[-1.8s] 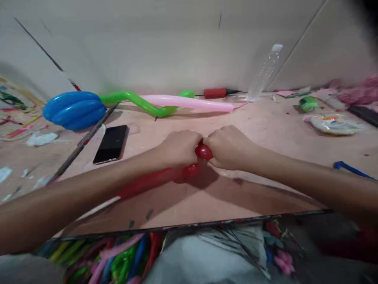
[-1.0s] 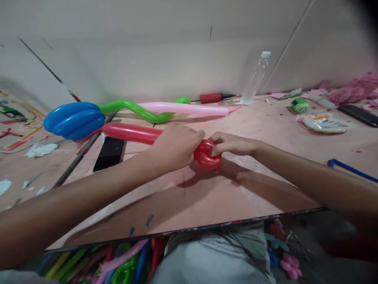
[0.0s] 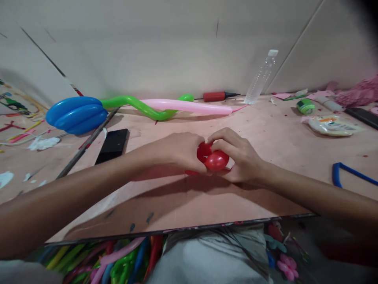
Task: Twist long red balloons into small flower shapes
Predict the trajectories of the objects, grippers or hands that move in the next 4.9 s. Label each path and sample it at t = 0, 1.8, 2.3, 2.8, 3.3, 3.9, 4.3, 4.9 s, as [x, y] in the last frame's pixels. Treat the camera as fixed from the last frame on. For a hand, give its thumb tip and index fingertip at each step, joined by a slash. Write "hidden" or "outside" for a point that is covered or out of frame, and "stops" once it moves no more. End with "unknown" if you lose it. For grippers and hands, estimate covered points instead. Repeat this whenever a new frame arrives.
long red balloon: [207, 159] [200, 144] [187, 147] [162, 100] [201, 147] [196, 143] [196, 147] [206, 149]
left hand: [208, 168]/[203, 157] [196, 145]/[198, 145] [206, 145]/[204, 145] [195, 139]/[204, 136] [204, 154]/[209, 146] [197, 131]/[193, 132] [189, 126]/[192, 129] [208, 150]/[199, 135]
right hand: [211, 165]/[210, 154] [207, 138]/[213, 156] [202, 129]/[200, 133] [211, 133]/[210, 149] [208, 154]/[196, 133] [203, 156]/[199, 144] [202, 155]/[203, 147] [207, 157]/[203, 148]

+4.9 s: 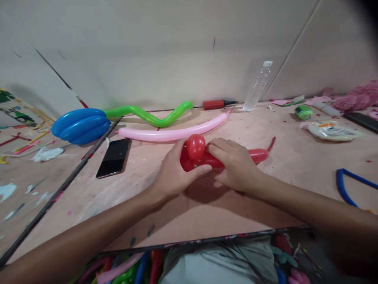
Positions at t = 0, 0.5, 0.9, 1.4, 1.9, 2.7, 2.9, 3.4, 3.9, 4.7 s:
long red balloon: [207, 159] [203, 155] [206, 154] [206, 156] [206, 157] [201, 152] [194, 140] [204, 139] [206, 136] [218, 124]
left hand: [209, 159]/[200, 144] [193, 156]/[194, 156] [193, 141]/[196, 146] [199, 146]/[191, 138] [193, 139]/[191, 140] [207, 160]/[208, 151] [209, 168]/[211, 149] [198, 175]/[205, 167] [204, 171]/[201, 162] [204, 164]/[201, 155]
right hand: [208, 166]/[204, 157] [207, 164]/[201, 156] [207, 160]/[203, 148] [205, 163]/[201, 151] [203, 164]/[198, 153] [212, 164]/[200, 151] [216, 171]/[197, 134] [201, 170]/[199, 143] [202, 165]/[200, 152] [205, 166]/[200, 155]

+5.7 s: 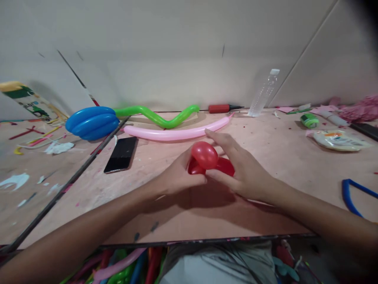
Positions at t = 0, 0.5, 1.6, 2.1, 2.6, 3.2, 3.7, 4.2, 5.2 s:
long red balloon: [208, 160] [213, 172] [212, 183] [213, 183] [211, 181] [211, 182] [207, 182] [207, 185] [206, 186]
left hand: [208, 175]/[212, 156] [203, 151]/[198, 141] [202, 170]/[202, 158] [201, 173]/[196, 149] [200, 167]/[194, 141] [201, 173]/[198, 148] [185, 148]/[191, 162] [195, 172]/[205, 149] [199, 171]/[197, 145]
right hand: [209, 171]/[204, 134] [201, 150]/[214, 133] [211, 169]/[206, 150] [211, 167]/[208, 144] [211, 163]/[208, 147] [211, 164]/[210, 148] [209, 168]/[211, 149] [208, 164]/[210, 147] [208, 169]/[208, 148]

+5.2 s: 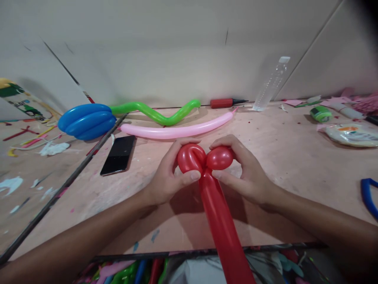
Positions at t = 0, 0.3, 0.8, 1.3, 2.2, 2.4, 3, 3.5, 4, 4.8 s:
long red balloon: [211, 192] [212, 194] [212, 205] [216, 154] [201, 149] [195, 143] [197, 150] [223, 161] [210, 171] [208, 174]
left hand: [203, 176]/[199, 144] [204, 193]/[197, 155] [205, 159]/[202, 162] [191, 146]/[190, 147] [175, 136]/[173, 143] [175, 134]/[171, 138] [179, 150]/[173, 149] [224, 213]/[226, 195] [198, 179]/[193, 172] [201, 182]/[196, 171]
right hand: [212, 172]/[212, 149] [214, 169]/[213, 149] [217, 148]/[220, 135] unknown

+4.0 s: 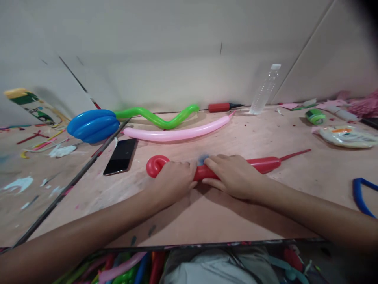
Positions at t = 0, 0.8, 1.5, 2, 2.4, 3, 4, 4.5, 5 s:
long red balloon: [207, 171] [205, 174] [206, 161] [206, 165] [218, 153] [213, 148] [202, 158] [201, 159] [191, 173]
left hand: [195, 179]/[191, 172] [198, 182]/[194, 172] [182, 167]/[179, 165] [188, 175]/[184, 166] [207, 178]/[211, 185] [206, 178]/[209, 171] [199, 180]/[196, 163] [201, 178]/[195, 162] [190, 211]/[208, 174]
right hand: [203, 179]/[210, 172] [201, 179]/[204, 173] [214, 167]/[221, 161] [219, 167]/[220, 164] [227, 153]/[215, 149] [216, 154]/[213, 134] [203, 169]/[198, 159] [205, 168]/[194, 152] [200, 180]/[207, 178]

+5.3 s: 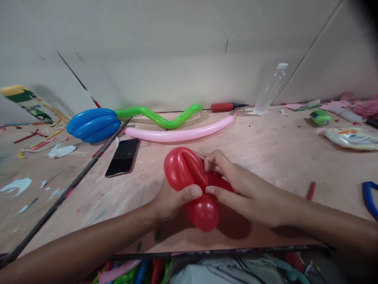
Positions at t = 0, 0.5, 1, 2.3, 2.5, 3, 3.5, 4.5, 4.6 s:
long red balloon: [200, 183] [199, 198] [184, 205] [184, 165] [196, 146] [198, 165] [197, 164] [202, 192] [205, 196]
left hand: [203, 187]/[211, 164] [200, 158]/[202, 164] [212, 178]/[207, 177] unknown
right hand: [210, 188]/[207, 178] [206, 204]/[198, 182] [216, 176]/[200, 155] [207, 152]/[210, 134] [206, 149]/[207, 131] [217, 166]/[206, 146] [224, 168]/[203, 149] [229, 194]/[230, 198] [233, 198]/[233, 204]

